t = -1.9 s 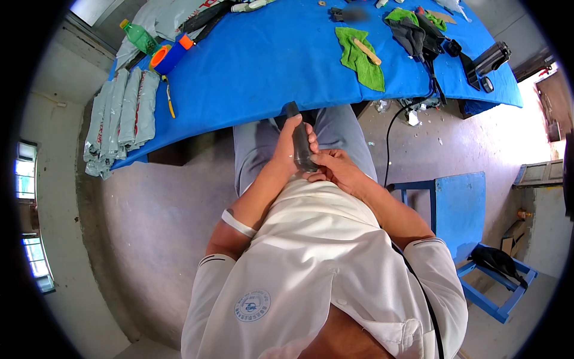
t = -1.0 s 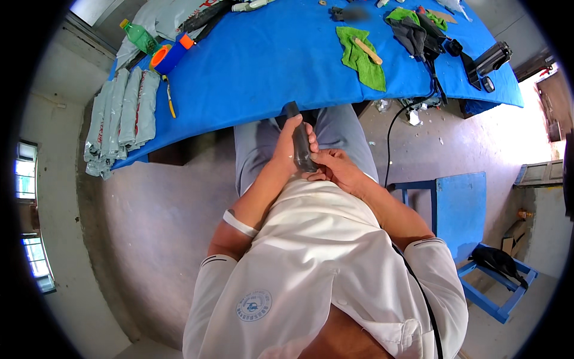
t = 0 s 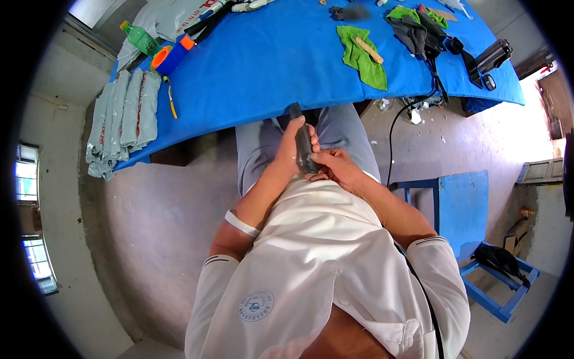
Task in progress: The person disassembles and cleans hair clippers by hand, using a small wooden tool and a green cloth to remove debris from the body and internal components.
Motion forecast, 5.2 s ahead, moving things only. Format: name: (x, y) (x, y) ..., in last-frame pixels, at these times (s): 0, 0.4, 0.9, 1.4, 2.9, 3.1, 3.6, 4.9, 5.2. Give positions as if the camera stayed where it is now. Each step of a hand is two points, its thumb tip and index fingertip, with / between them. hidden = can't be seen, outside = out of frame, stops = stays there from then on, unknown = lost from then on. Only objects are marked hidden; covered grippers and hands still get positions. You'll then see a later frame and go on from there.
black hair clipper: (303, 141) (303, 141) (303, 142) (306, 144) (306, 147) (297, 150) (306, 150) (294, 156) (295, 156)
left hand: (302, 116)/(310, 133) (301, 116)/(309, 133) (301, 117)/(310, 134) (304, 119)/(311, 135) (307, 122)/(311, 136) (295, 123)/(301, 138) (307, 127)/(313, 140) (296, 132)/(297, 141) (294, 132)/(298, 142)
right hand: (313, 154)/(309, 161) (310, 154)/(306, 161) (313, 156)/(308, 162) (314, 158)/(315, 165) (323, 168)/(324, 172) (320, 161)/(327, 167) (315, 166)/(323, 173) (400, 143)/(400, 148) (427, 132)/(426, 146)

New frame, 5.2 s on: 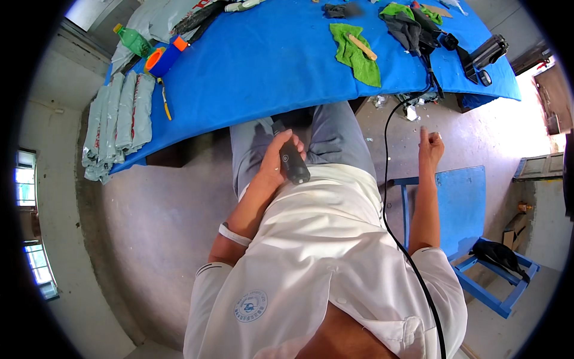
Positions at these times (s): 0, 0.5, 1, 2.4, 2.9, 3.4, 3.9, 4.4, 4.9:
black hair clipper: (290, 155) (289, 156) (294, 151) (299, 141) (300, 140) (316, 117) (303, 79) (289, 72) (287, 76)
small wooden tool: (362, 48) (362, 48) (362, 48) (362, 48) (362, 48) (362, 48) (362, 48) (364, 52) (378, 32)
left hand: (288, 130)/(292, 141) (284, 131)/(292, 145) (291, 125)/(298, 138) (288, 123)/(299, 131) (287, 125)/(301, 132) (293, 119)/(306, 128) (280, 84)/(285, 107) (265, 75)/(281, 88) (258, 81)/(281, 87)
right hand: (423, 129)/(422, 142) (421, 132)/(423, 140) (313, 177)/(319, 157) (330, 133)/(314, 158) (334, 129)/(320, 150) (344, 96)/(339, 118) (329, 54)/(322, 77) (369, 64)/(373, 58) (382, 42)/(382, 44)

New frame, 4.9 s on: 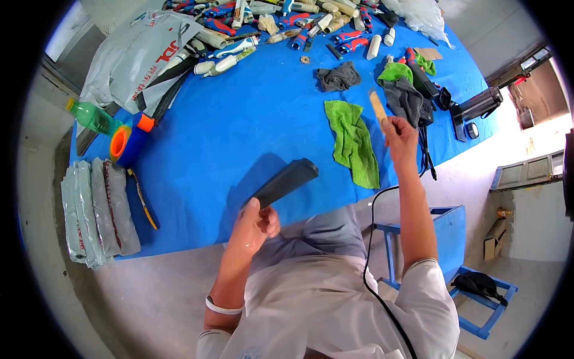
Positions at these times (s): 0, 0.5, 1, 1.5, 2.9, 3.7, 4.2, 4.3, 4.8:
black hair clipper: (282, 184) (284, 189) (280, 197) (294, 195) (288, 158) (289, 162) (289, 165) stops
small wooden tool: (379, 110) (292, 108) (157, 172) (155, 177) stops
green cloth: (352, 144) (352, 144) (352, 144) (352, 144) (352, 144) (365, 133) (304, 134) (305, 136) (303, 131)
left hand: (250, 195)/(275, 194) (262, 200)/(279, 204) (274, 199)/(288, 198) (278, 210)/(288, 197) (282, 178)/(272, 165) (282, 181)/(272, 164) (285, 182)/(274, 163) stops
right hand: (382, 123)/(382, 124) (304, 115)/(304, 117) (161, 171)/(163, 167) (280, 120)/(296, 123) (320, 156)/(314, 124) (377, 132)/(372, 134) (311, 147)/(314, 135) (311, 149)/(313, 139) (300, 151)/(303, 145)

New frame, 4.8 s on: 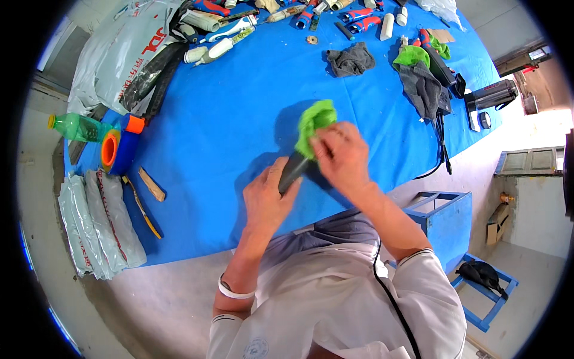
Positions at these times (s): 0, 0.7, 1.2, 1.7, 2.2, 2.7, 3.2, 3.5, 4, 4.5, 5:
black hair clipper: (298, 162) (309, 156) (305, 162) (307, 161) (313, 155) (299, 178) (311, 160) (311, 163) (314, 163) (318, 162) (320, 165)
green cloth: (315, 126) (367, 120) (320, 128) (326, 127) (377, 131) (313, 140) (310, 149) (336, 126) (338, 129) (345, 133) (341, 135)
left hand: (296, 180)/(285, 160) (300, 179)/(290, 159) (299, 182)/(288, 160) (301, 183)/(290, 160) (301, 181)/(292, 160) (301, 184)/(292, 162) (299, 185)/(292, 163) (301, 184)/(293, 164) (304, 181)/(294, 166) (309, 185)/(295, 173) (312, 188)/(295, 177)
right hand: (311, 147)/(314, 140) (380, 108)/(371, 108) (324, 146)/(324, 132) (320, 150)/(320, 141) (387, 113)/(381, 111) (308, 166)/(308, 157) (305, 172)/(304, 166) (325, 148)/(326, 141) (334, 138)/(336, 132) (343, 141)/(344, 133) (338, 147)/(339, 140)

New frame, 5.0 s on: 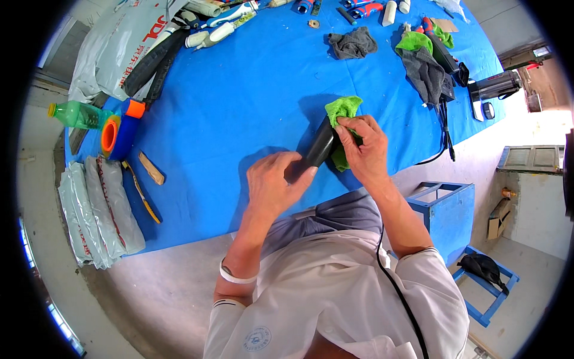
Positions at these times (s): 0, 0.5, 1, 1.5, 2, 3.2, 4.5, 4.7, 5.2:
green cloth: (343, 113) (338, 129) (338, 104) (356, 132) (322, 141) (342, 127) (351, 123) (322, 153) (315, 160)
right hand: (340, 128)/(341, 121) (329, 150)/(329, 143) (342, 115)/(343, 109) (363, 131)/(364, 123) (328, 158)/(326, 152) (339, 143)/(338, 136) (350, 138)/(351, 129) (327, 165)/(325, 156) (321, 171)/(318, 163)

